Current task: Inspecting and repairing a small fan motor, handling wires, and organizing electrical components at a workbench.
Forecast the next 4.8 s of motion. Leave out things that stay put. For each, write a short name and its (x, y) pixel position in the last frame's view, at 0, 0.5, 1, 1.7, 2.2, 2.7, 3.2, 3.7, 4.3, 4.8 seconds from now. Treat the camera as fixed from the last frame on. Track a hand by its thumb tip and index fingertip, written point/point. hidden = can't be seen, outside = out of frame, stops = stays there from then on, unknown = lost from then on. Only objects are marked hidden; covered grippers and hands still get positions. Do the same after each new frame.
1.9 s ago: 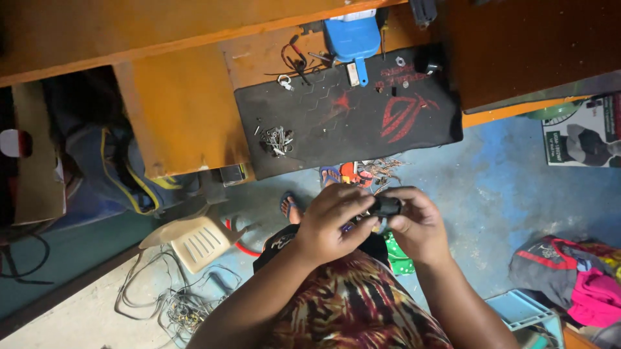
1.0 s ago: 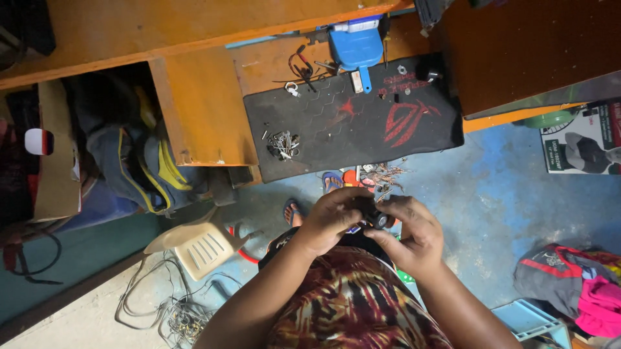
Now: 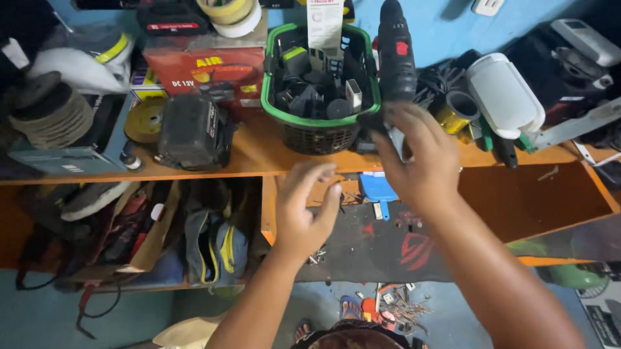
round black fan motor with wires: hidden hidden hidden hidden hidden (443, 249) (450, 240) (445, 243) (442, 255) (403, 241)
left hand: (336, 186)/(332, 168) (343, 164)/(335, 131) (332, 162)/(320, 131) (372, 269)/(369, 258) (380, 286)/(379, 268) (415, 286)/(406, 269) (435, 276)/(424, 258) (440, 273)/(439, 253) (431, 284)/(434, 264) (406, 265)/(402, 246)
right hand: (376, 135)/(390, 116) (358, 101)/(362, 94) (340, 167)/(340, 133) (416, 251)/(427, 241) (413, 249)/(416, 241) (436, 280)/(436, 257) (439, 280)/(443, 260) (466, 265)/(458, 263) (441, 253)/(437, 240) (414, 277)/(399, 262)

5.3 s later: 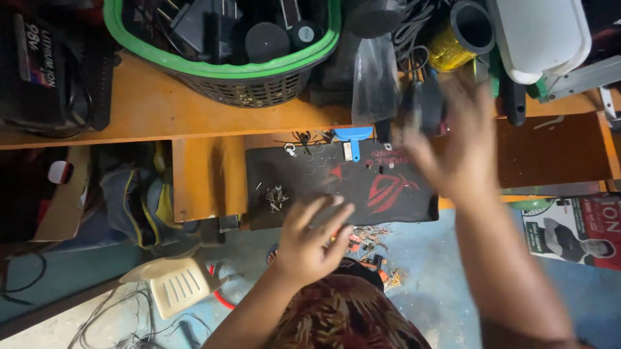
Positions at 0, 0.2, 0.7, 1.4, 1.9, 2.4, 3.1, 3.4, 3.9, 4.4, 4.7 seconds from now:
small blue dustpan: (353, 135) (353, 135) (353, 135) hidden hidden hidden (364, 177) (377, 194) (334, 197) (339, 210) (371, 225)
left hand: (350, 226)/(351, 206) (325, 222)/(324, 203) (330, 209)/(327, 188) (331, 228)/(327, 211) (331, 240)/(329, 226) (331, 249)/(330, 234) (355, 220)/(350, 213) (363, 227)/(362, 221) (323, 228)/(323, 222) (345, 258)/(350, 256) (352, 271)/(356, 263)
right hand: (396, 138)/(440, 84) (406, 41)/outside (400, 109)/(410, 86) (348, 193)/(349, 180) (350, 191)/(354, 178) (358, 188)/(364, 178) (397, 223)/(380, 225) (401, 248)/(381, 247) (353, 257)/(344, 254) (341, 275)/(338, 266) (368, 280)/(364, 284)

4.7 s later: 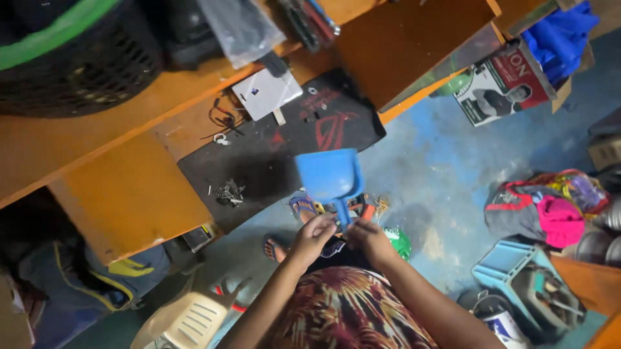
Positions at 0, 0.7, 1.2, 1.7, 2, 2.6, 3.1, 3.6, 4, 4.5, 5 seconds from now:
small blue dustpan: (330, 175) (414, 135) hidden hidden hidden hidden hidden hidden hidden hidden hidden
long translucent flexible strip: hidden hidden hidden hidden hidden (340, 108) (312, 142) (305, 167) (283, 183) (267, 205) (269, 128)
left hand: (333, 227)/(334, 218) (312, 213)/(311, 209) (318, 203)/(314, 200) (302, 217)/(298, 212) (302, 216)/(298, 212) (301, 212)/(298, 208) (327, 170)/(311, 151) (307, 165)/(307, 156) (252, 200)/(250, 193) (219, 233)/(209, 217) (223, 221)/(220, 202)
right hand: (351, 226)/(349, 232) (408, 164)/(406, 169) (394, 134)/(389, 134) (349, 118)/(350, 120) (356, 112)/(351, 110) (348, 117)/(345, 116) (365, 160)/(361, 160) (372, 158)/(368, 156) (367, 159)/(359, 155) (349, 172)/(344, 159) (348, 170)/(349, 165)

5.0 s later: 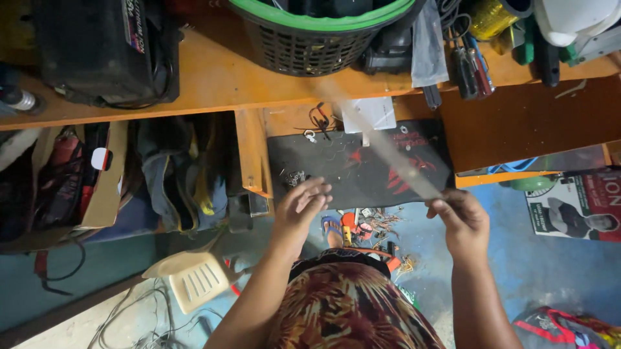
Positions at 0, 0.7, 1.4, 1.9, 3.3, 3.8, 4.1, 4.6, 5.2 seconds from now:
long translucent flexible strip: (380, 143) (411, 123) (378, 122) (364, 108) (307, 96) (285, 87) (288, 84) (273, 110) (279, 89)
left hand: (321, 198)/(322, 182) (323, 205)/(325, 200) (333, 213)/(335, 205) (318, 212)/(320, 207) (317, 210)/(316, 202) (309, 213)/(308, 205) (307, 214)/(307, 207) stops
right hand: (434, 205)/(437, 201) (415, 226)/(427, 226) (391, 184)/(401, 182) (373, 163)/(380, 147) (324, 107)/(337, 105) (299, 99)/(312, 102) (299, 92)/(311, 96) (294, 108)/(308, 89) (311, 103)/(326, 100)

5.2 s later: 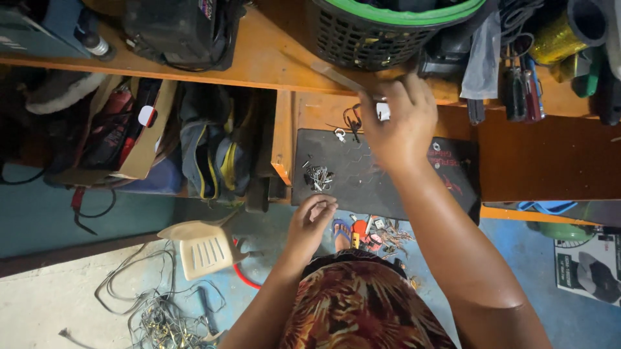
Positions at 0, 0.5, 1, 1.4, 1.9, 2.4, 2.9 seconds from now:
long translucent flexible strip: (335, 76) (419, 66) (433, 51) hidden hidden hidden (413, 82)
left hand: (333, 209)/(333, 202) (337, 210)/(337, 203) (339, 211)/(339, 205) (337, 212)/(338, 206) (341, 213)/(340, 208) (340, 213)/(340, 206) (352, 214)/(352, 209)
right hand: (364, 95)/(381, 94) (415, 93)/(425, 109) (422, 72)/(443, 71) (418, 62)/(433, 53) (406, 65)/(427, 56) (391, 82)/(420, 60) (400, 164)/(414, 151)

